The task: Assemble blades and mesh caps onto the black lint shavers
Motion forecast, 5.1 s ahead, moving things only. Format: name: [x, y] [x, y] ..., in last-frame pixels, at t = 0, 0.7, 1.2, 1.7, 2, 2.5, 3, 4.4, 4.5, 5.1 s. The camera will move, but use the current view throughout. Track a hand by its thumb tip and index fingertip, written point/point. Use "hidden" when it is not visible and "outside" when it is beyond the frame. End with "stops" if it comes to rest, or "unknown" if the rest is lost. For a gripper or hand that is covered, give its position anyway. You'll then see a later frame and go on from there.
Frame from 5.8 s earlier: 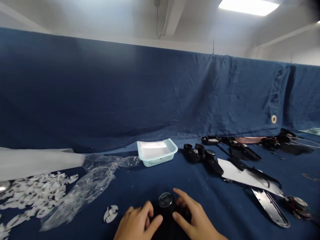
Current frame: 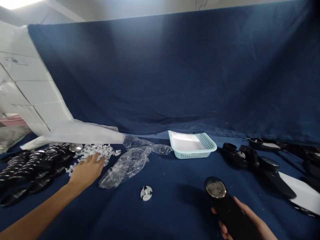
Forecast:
black lint shaver with mesh cap: [229, 210] [228, 210] [231, 213] [232, 219] [232, 216] [224, 214] [204, 209] [198, 219] stops
white blade rotor: [146, 193] [146, 193] [146, 193] [147, 194] [131, 175] hidden hidden hidden hidden hidden
left hand: [103, 164]/[105, 160] [118, 154]/[117, 150] [108, 149]/[107, 142] [150, 188]/[153, 193] [131, 169]/[135, 169] [124, 160]/[126, 155] [216, 236]/[193, 184] outside/[196, 196] outside/[196, 196] outside/[194, 196]
right hand: [229, 195]/[213, 211] [226, 195]/[212, 211] [227, 195]/[212, 211] [228, 197]/[215, 207] [230, 196]/[216, 203] [233, 203]/[216, 191] [217, 206]/[206, 184] [212, 219]/[200, 191] [211, 219]/[199, 191] [215, 234]/[206, 193]

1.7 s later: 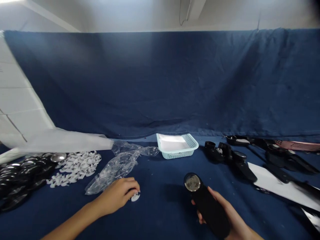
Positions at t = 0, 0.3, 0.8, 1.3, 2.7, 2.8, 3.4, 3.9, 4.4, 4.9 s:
black lint shaver with mesh cap: [206, 205] [207, 203] [201, 202] [183, 199] [179, 209] [179, 210] [178, 208] [178, 210] [184, 227] [181, 205]
white blade rotor: [135, 195] [119, 179] hidden hidden hidden hidden hidden hidden hidden hidden
left hand: [137, 189]/[140, 194] [119, 173]/[124, 173] [112, 165]/[114, 160] [190, 218]/[176, 180] [188, 229]/[178, 189] [188, 228]/[178, 190] [187, 231]/[175, 190] [186, 231]/[173, 189] [171, 200]/[170, 193] [170, 196]/[163, 182]
right hand: [204, 187]/[194, 197] [206, 187]/[195, 194] [207, 191]/[196, 184] [192, 194]/[186, 178] [189, 206]/[181, 184] [189, 206]/[181, 185] [190, 217]/[185, 185] [190, 222]/[187, 183] [191, 218]/[180, 196] [195, 200]/[181, 194]

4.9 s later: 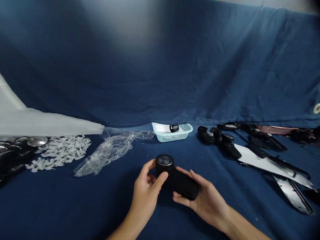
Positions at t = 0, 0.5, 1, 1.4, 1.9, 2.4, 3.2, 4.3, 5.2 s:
black lint shaver with mesh cap: [177, 179] [180, 181] [180, 183] [185, 190] [185, 192] [183, 194] [183, 193] [178, 205] [175, 205]
left hand: [166, 171]/[158, 160] [169, 183]/[167, 162] [175, 188]/[164, 164] [178, 196]/[169, 166] [177, 197]/[171, 166] [172, 198]/[169, 167] [173, 198]/[171, 169] [180, 199]/[169, 166] [181, 195]/[171, 170]
right hand: [190, 173]/[177, 170] [179, 202]/[179, 169] [180, 195]/[181, 170] [190, 179]/[177, 176] [193, 188]/[178, 177] [193, 193]/[180, 181] [192, 190]/[182, 182] [187, 189]/[173, 185] [182, 190]/[170, 190]

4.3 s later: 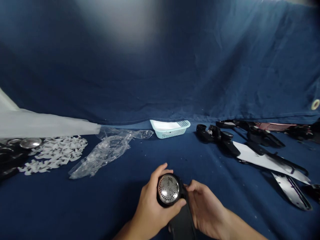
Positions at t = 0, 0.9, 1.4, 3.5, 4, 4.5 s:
black lint shaver with mesh cap: [177, 207] [174, 207] [172, 174] hidden hidden hidden
right hand: [185, 189]/[171, 186] [181, 191]/[168, 190] [184, 174]/[173, 168] [97, 178]/[90, 173] [165, 122]/[167, 120] [163, 112]/[165, 110]

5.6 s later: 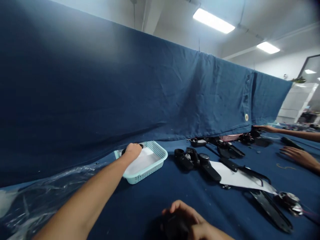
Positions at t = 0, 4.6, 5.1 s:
black lint shaver body: [176, 225] hidden outside

